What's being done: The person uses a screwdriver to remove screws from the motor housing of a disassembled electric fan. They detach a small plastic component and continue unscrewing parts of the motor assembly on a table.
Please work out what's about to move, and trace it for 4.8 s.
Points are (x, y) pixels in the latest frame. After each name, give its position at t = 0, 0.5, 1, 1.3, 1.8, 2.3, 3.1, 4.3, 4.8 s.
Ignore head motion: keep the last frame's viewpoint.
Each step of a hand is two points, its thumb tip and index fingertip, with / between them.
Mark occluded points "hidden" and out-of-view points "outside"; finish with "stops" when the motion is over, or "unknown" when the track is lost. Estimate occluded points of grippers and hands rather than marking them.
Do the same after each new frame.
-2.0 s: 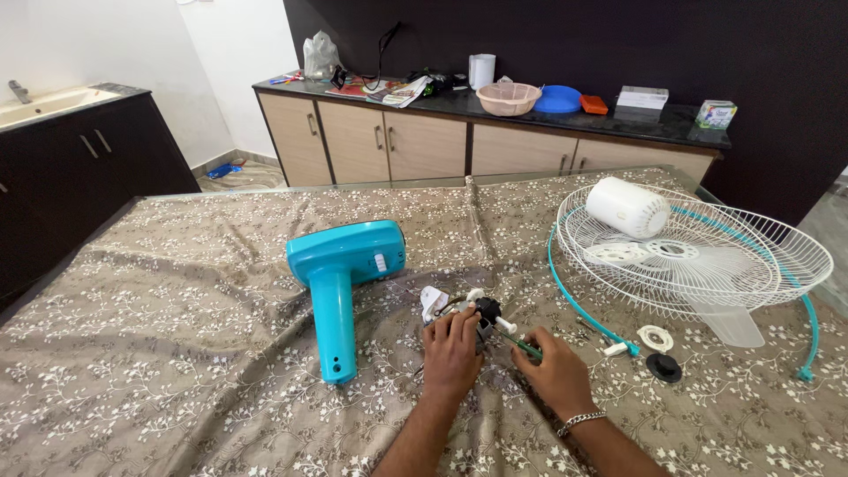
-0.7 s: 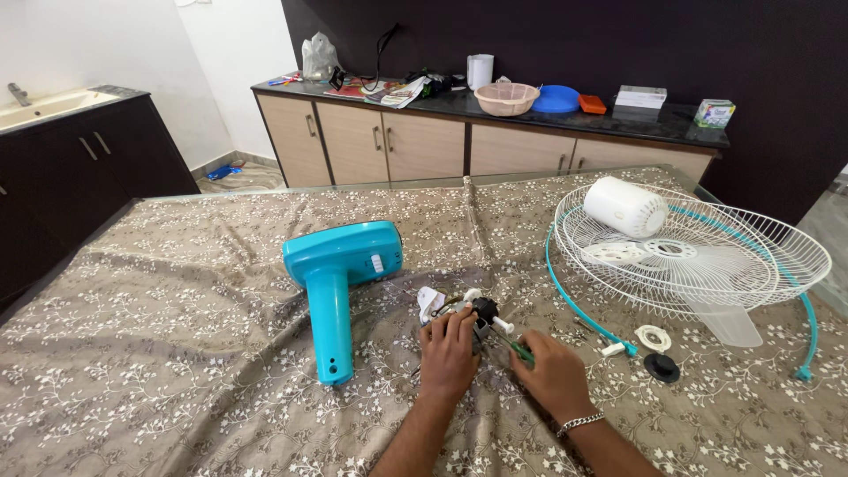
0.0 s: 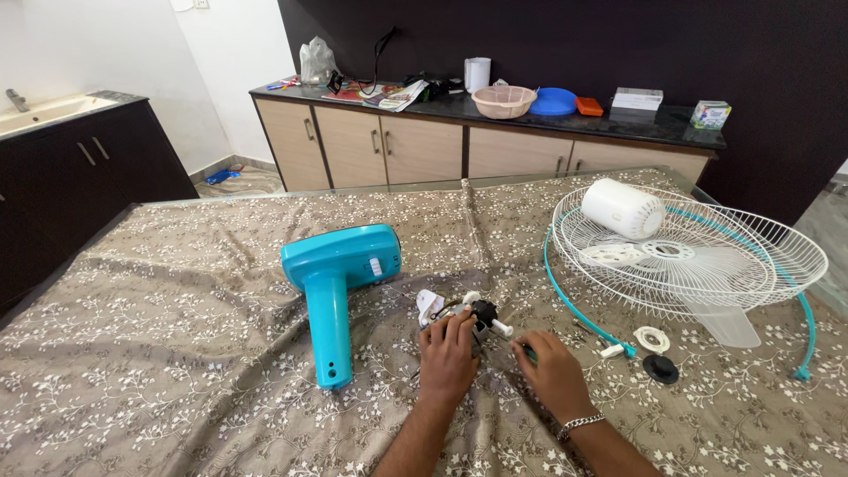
right hand: (513, 349)/(519, 342) (519, 346)/(530, 365) (518, 351)/(530, 367) (511, 355)/(523, 351) (514, 355)/(526, 348) (513, 352)/(519, 343) (514, 347)/(523, 360) (516, 347)/(526, 357) (516, 347)/(524, 337)

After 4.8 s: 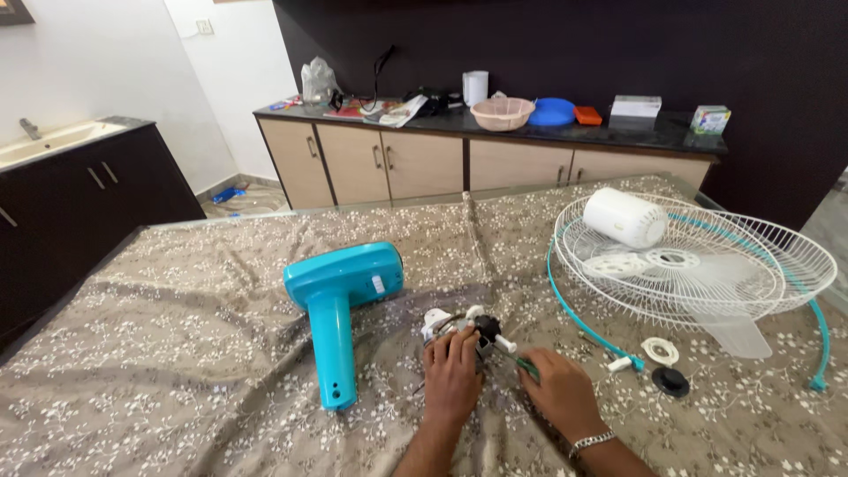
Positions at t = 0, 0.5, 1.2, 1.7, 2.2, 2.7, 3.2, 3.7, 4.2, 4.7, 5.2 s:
green-handled screwdriver: (519, 362) (517, 363) (524, 362) (519, 370) (520, 367) (522, 362) (535, 348) (532, 341) (544, 343) (539, 350) (537, 363)
fan motor assembly with black gearbox and white bracket: (465, 334) (465, 335) (464, 336) (464, 336) (465, 336) (461, 335) (424, 323) (448, 357) (470, 383) (476, 378) (480, 376)
left hand: (474, 373)/(473, 337) (471, 371)/(473, 338) (471, 374)/(471, 338) (470, 372)/(472, 337) (466, 368)/(472, 338) (471, 372)/(466, 335) (426, 330)/(406, 318) (434, 341)/(442, 351) (469, 370)/(469, 368) (496, 376)/(488, 346) (492, 390)/(496, 360)
right hand: (518, 367)/(526, 357) (514, 370)/(521, 360) (522, 363)/(526, 349) (511, 374)/(520, 365) (516, 368)/(531, 369) (522, 371)/(528, 356) (533, 355)/(534, 351) (530, 353)/(532, 336) (548, 343)/(539, 343) (535, 354)/(537, 350) (528, 364)/(533, 364)

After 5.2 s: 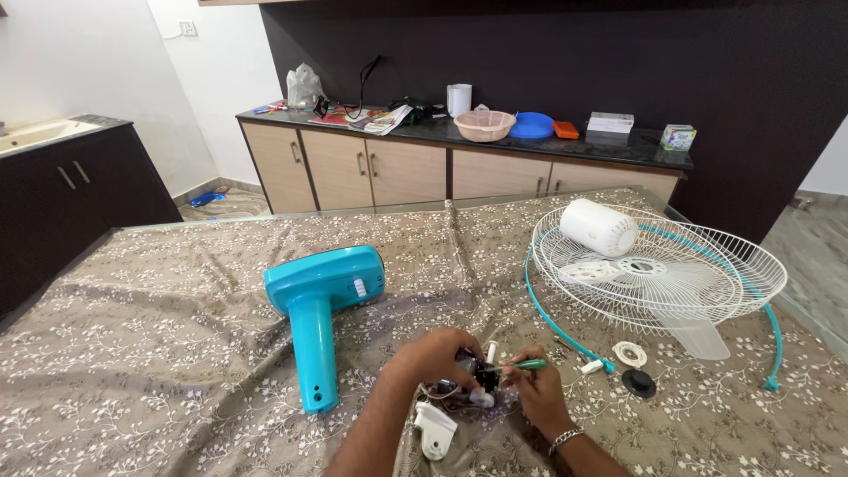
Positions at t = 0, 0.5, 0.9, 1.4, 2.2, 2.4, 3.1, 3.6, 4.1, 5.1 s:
green-handled screwdriver: (517, 366) (509, 370) (509, 372) (505, 371) (504, 363) (529, 346) (514, 355) (518, 350) (508, 352) (487, 350)
fan motor assembly with black gearbox and white bracket: (461, 378) (458, 379) (458, 378) (459, 377) (458, 378) (461, 379) (453, 380) (463, 363) (460, 339) (457, 331)
left hand: (473, 392)/(477, 362) (475, 377)/(481, 357) (478, 371)/(484, 353) (480, 374)/(483, 355) (481, 374)/(480, 358) (482, 396)/(486, 365) (457, 437)/(455, 336) (454, 407)/(471, 326) (447, 370)/(476, 313) (449, 344)/(437, 328)
right hand: (508, 366)/(513, 367) (498, 373)/(509, 368) (498, 376)/(504, 374) (498, 378)/(500, 370) (496, 366)/(499, 361) (518, 349)/(544, 328) (506, 353)/(520, 350) (524, 346)/(524, 340) (506, 362)/(505, 348) (492, 352)/(491, 355)

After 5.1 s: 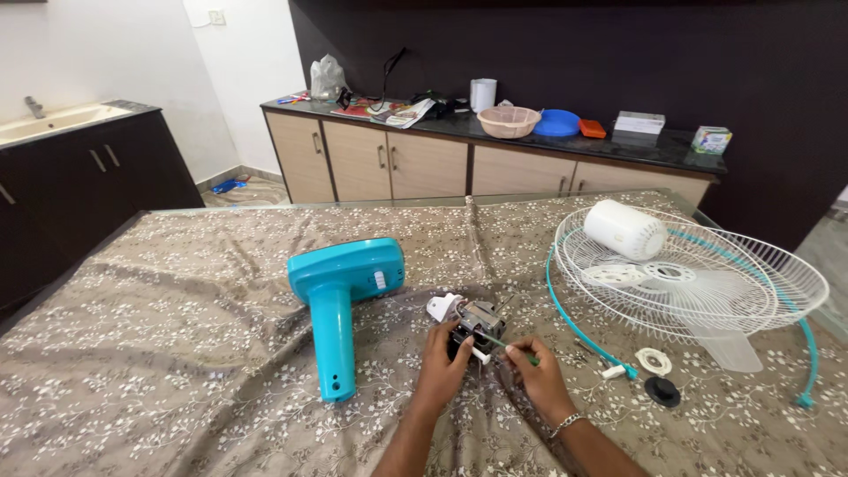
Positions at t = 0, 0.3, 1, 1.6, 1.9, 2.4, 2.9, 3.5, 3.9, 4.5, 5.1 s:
green-handled screwdriver: (506, 347) (507, 353) (500, 355) (503, 356) (502, 357) (502, 363) (506, 362) (499, 363) (496, 361) (506, 360) (510, 358)
left hand: (469, 339)/(457, 322) (470, 344)/(455, 326) (472, 348)/(463, 335) (470, 351)/(462, 338) (468, 351)/(462, 339) (467, 350)/(461, 339) (467, 358)/(463, 337) (470, 356)/(464, 324) (470, 358)/(465, 325) (477, 357)/(468, 322) (481, 359)/(472, 332)
right hand: (511, 350)/(510, 353) (509, 354)/(512, 356) (509, 355)/(504, 361) (507, 360)/(507, 362) (506, 361)/(508, 367) (506, 367)/(513, 370) (502, 367)/(512, 370) (499, 368)/(509, 367) (498, 372)/(510, 373) (509, 364)/(515, 365) (513, 358)/(516, 361)

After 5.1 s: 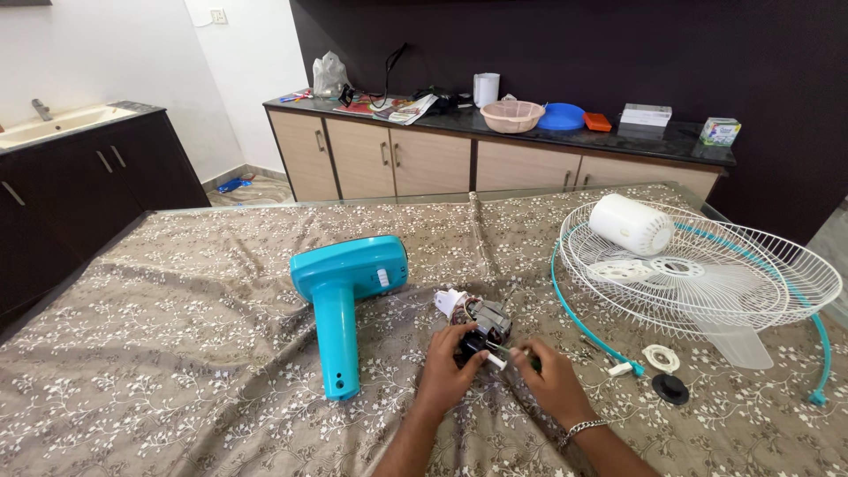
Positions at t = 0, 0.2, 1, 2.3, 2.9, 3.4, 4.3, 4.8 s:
green-handled screwdriver: (513, 354) (512, 352) (512, 353) (514, 354) (513, 353) (537, 331) (510, 321) (506, 327)
left hand: (484, 356)/(474, 328) (485, 354)/(473, 326) (485, 354)/(472, 327) (482, 354)/(471, 329) (486, 358)/(468, 324) (490, 347)/(457, 316) (495, 370)/(482, 322) (497, 366)/(481, 325)
right hand: (516, 354)/(520, 357) (516, 354)/(517, 356) (509, 363)/(521, 353) (512, 363)/(523, 362) (515, 358)/(525, 364) (550, 328)/(539, 329) (522, 314)/(513, 317) (528, 311)/(515, 321)

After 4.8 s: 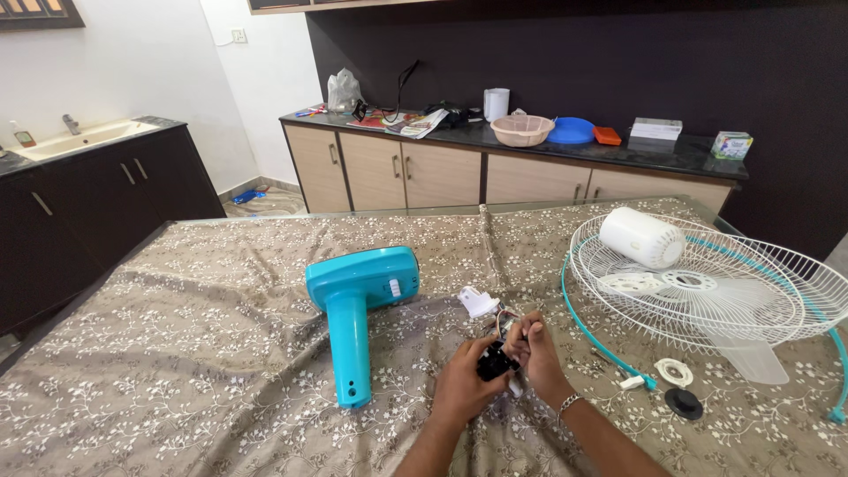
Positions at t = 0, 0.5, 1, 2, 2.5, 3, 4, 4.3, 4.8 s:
green-handled screwdriver: (518, 339) (514, 342) (512, 345) (544, 359) (535, 346) (522, 359) (514, 364) (512, 368) (514, 376)
fan motor assembly with black gearbox and white bracket: (502, 344) (504, 344) (504, 347) (505, 342) (500, 339) stops
left hand: (509, 378)/(493, 337) (507, 376)/(495, 338) (511, 384)/(497, 340) (511, 373)/(489, 335) (503, 362)/(482, 337) (482, 347)/(469, 338) (475, 352)/(476, 341) (478, 358)/(476, 347) (483, 363)/(480, 353)
right hand: (541, 323)/(528, 334) (520, 331)/(511, 341) (519, 333)/(512, 348) (570, 340)/(553, 343) (544, 358)/(547, 346) (525, 363)/(518, 365) (515, 370)/(512, 368) (516, 369)/(513, 370) (512, 382)/(515, 376)

